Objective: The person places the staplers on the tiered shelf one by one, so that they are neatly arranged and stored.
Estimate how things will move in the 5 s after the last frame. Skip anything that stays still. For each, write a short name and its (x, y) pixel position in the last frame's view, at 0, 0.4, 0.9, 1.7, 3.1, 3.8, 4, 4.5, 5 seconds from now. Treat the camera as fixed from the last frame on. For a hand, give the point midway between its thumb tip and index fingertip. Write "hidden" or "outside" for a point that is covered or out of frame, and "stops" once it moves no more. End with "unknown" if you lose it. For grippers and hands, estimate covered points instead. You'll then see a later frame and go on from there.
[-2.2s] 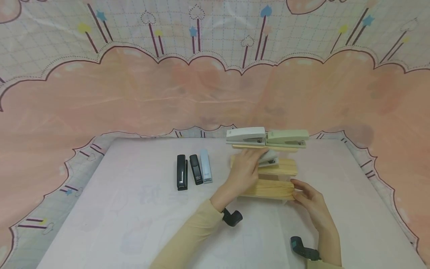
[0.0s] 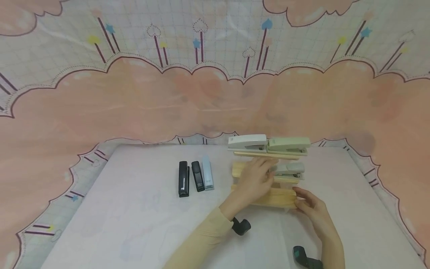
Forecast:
large black stapler: (183, 179) (183, 179) (183, 179) (183, 175) (182, 174) (183, 170) (181, 171) (185, 169) (199, 168)
left hand: (271, 166) (245, 169) (209, 166) (180, 169) (178, 171) (178, 169) (177, 169) (181, 167) (193, 166)

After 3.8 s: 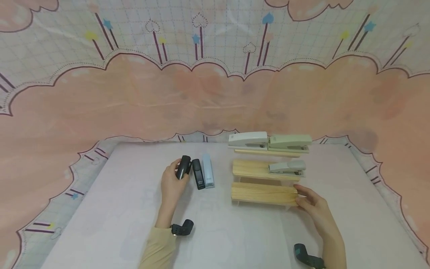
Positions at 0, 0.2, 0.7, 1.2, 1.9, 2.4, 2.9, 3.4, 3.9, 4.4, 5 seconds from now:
large black stapler: (183, 168) (181, 169) (185, 167) (199, 166) (225, 166) (241, 163) (250, 165) (252, 165) (251, 165) stops
left hand: (178, 167) (178, 167) (181, 165) (193, 164) (219, 163) (235, 161) (246, 161) (248, 160) (248, 160) (239, 158) (216, 160)

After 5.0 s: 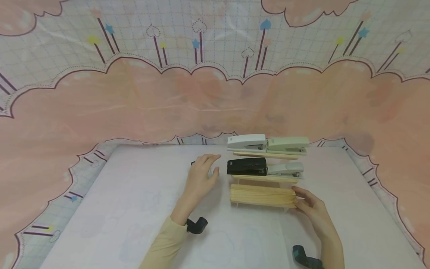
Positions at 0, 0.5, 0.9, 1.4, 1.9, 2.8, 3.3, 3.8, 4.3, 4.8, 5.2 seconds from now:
slim black stapler: (198, 175) (198, 175) (197, 176) (197, 174) (196, 174) (187, 176) (185, 180) (193, 182) (208, 185) (223, 188) (232, 189)
left hand: (215, 162) (197, 166) (192, 168) (193, 168) (191, 169) (182, 173) (181, 176) (189, 179) (203, 181) (219, 184) (228, 185)

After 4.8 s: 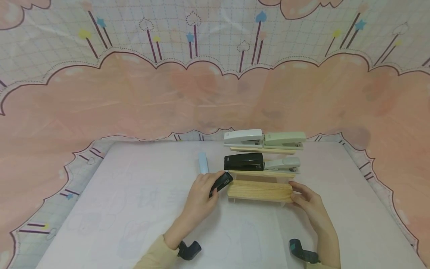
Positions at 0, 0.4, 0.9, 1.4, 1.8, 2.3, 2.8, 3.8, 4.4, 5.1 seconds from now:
slim black stapler: (220, 184) (228, 185) (242, 187) (267, 188) (277, 190) (279, 191) (279, 190) (275, 189) stops
left hand: (216, 180) (225, 181) (238, 184) (263, 183) (274, 185) (278, 187) (279, 186) (241, 182) (214, 174) (201, 162)

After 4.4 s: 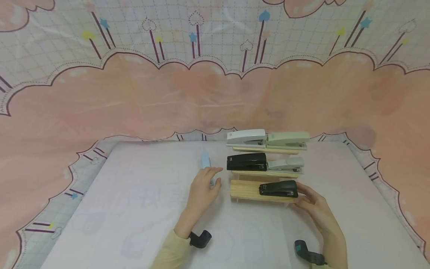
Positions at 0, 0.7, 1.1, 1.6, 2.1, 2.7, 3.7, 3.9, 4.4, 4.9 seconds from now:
light blue stapler: (206, 162) (208, 168) (207, 168) (207, 167) (205, 167) (203, 175) (215, 184) (221, 185) (230, 185) (237, 187)
left hand: (217, 174) (204, 162) (205, 162) (204, 163) (202, 165) (201, 173) (212, 184) (216, 184) (224, 184) (232, 186)

